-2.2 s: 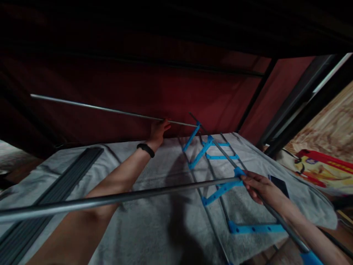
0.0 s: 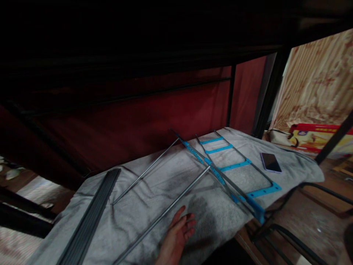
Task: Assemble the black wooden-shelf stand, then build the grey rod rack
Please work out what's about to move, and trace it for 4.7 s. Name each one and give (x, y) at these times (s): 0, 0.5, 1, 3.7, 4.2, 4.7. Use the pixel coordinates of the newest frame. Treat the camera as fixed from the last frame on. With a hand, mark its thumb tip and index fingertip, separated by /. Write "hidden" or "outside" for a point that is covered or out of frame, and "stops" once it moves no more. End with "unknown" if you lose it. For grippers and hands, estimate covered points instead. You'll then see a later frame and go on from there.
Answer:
grey and blue rack side frame with two long rods attached: (208, 167) (208, 167) (208, 167) (139, 208) (88, 210) (91, 201)
left hand: (185, 217)/(185, 207) (175, 214)/(176, 205) (167, 215)/(166, 203) (121, 223)/(119, 217) (86, 186)/(85, 183) unknown

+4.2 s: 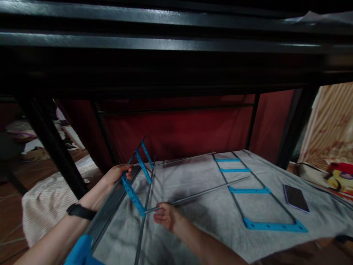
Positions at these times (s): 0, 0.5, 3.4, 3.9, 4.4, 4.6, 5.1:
grey and blue rack side frame with two long rods attached: (139, 180) (132, 179) (167, 163) (167, 163) (167, 163) (167, 163) (154, 169)
grey and blue ladder-shaped rack side frame: (247, 188) (247, 188) (247, 181) (226, 189) (222, 188) (233, 190) hidden
right hand: (159, 205)/(159, 209) (166, 204)/(166, 209) (242, 201)/(239, 201) unknown

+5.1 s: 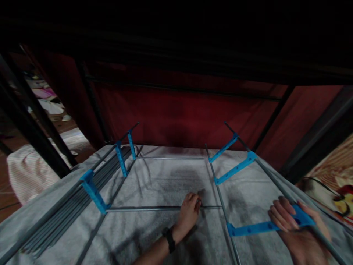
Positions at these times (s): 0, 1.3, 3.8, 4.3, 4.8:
grey and blue rack side frame with two long rods attached: (110, 174) (133, 157) (128, 154) (123, 155) (121, 156)
grey and blue ladder-shaped rack side frame: hidden (241, 191) (232, 191) (230, 191) (229, 190)
left hand: (200, 203)/(203, 202) (205, 209)/(211, 207) (212, 214)/(215, 216) (210, 216)/(214, 214) (197, 177)/(199, 176)

